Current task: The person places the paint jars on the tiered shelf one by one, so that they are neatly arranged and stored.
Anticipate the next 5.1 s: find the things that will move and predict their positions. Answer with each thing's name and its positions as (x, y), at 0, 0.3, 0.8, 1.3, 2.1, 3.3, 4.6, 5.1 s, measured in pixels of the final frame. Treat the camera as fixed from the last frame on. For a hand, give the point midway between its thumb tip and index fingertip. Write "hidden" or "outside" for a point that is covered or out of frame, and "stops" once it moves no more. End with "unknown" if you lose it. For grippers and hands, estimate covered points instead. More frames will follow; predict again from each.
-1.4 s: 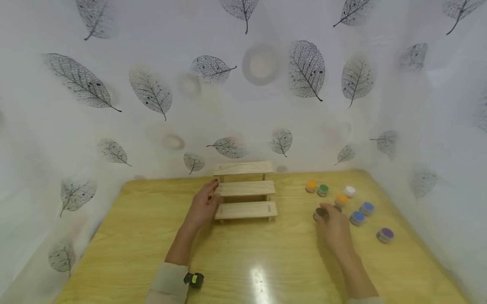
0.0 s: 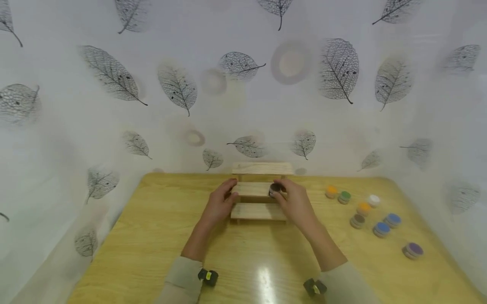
dark brown paint jar: (275, 190) (263, 179) (251, 168) (246, 165) stops
dark olive-brown paint jar: (358, 221) (358, 221) (358, 221) (358, 221) (358, 221) (358, 221) (349, 217) (312, 213)
right hand: (272, 188) (260, 177) (248, 165) (245, 162) (274, 180) (363, 229) (353, 216) (315, 213)

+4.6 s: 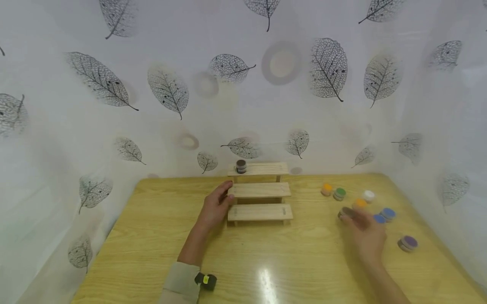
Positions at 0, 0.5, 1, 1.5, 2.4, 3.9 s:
dark olive-brown paint jar: (345, 215) (308, 211) (280, 202) (265, 179) (257, 166) (257, 167)
right hand: (348, 213) (311, 211) (282, 203) (265, 179) (258, 166) (315, 196)

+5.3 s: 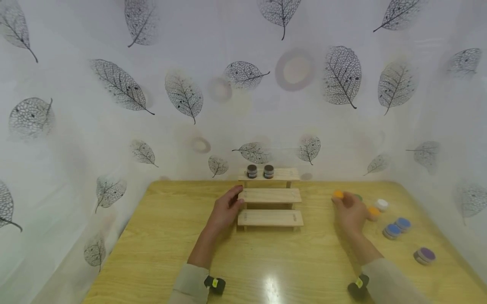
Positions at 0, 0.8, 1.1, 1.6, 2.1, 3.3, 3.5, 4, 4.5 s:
orange paint jar: (338, 197) (315, 194) (305, 192) (293, 176) (287, 170) stops
right hand: (341, 195) (317, 194) (308, 192) (295, 176) (289, 168) (318, 203) (333, 213) (370, 239) (409, 259)

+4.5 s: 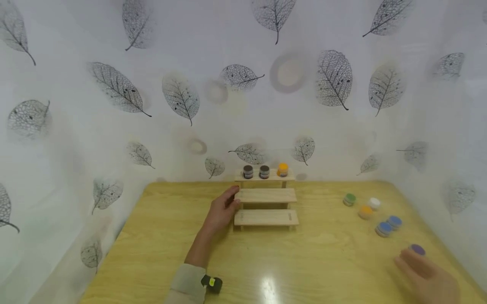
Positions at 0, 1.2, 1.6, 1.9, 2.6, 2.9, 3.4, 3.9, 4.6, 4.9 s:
purple paint jar: (416, 251) (414, 251) (392, 244) (373, 238) (314, 210) (297, 203) (268, 193) (253, 192) stops
right hand: (401, 255) (415, 251) (395, 244) (376, 237) (316, 210) (297, 202) (268, 192) (251, 191) (248, 190) (255, 191)

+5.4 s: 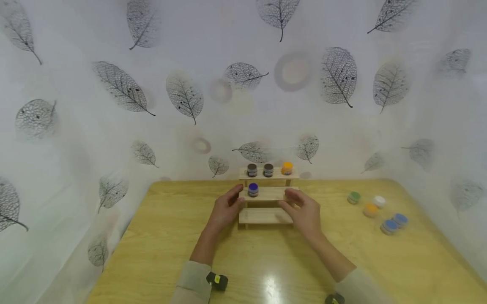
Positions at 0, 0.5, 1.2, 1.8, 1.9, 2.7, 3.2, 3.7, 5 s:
blue paint jar: (390, 226) (390, 226) (390, 226) (389, 226) (388, 226) (372, 224) (341, 214) (305, 203) (269, 190)
right hand: (282, 197) (322, 207) (392, 228) (391, 226) (391, 225) (374, 222) (344, 213) (308, 203) (270, 189)

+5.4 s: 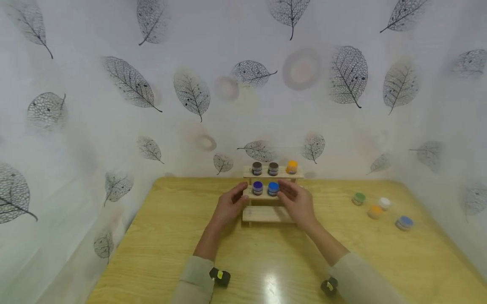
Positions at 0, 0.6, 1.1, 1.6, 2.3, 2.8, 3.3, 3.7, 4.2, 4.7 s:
orange paint jar: (375, 211) (375, 211) (375, 211) (375, 211) (378, 213) (376, 212) (371, 212) (364, 213) (343, 207) (317, 195)
right hand: (278, 188) (305, 198) (340, 207) (373, 217) (381, 216) (377, 213) (372, 213) (365, 211) (344, 207) (317, 195)

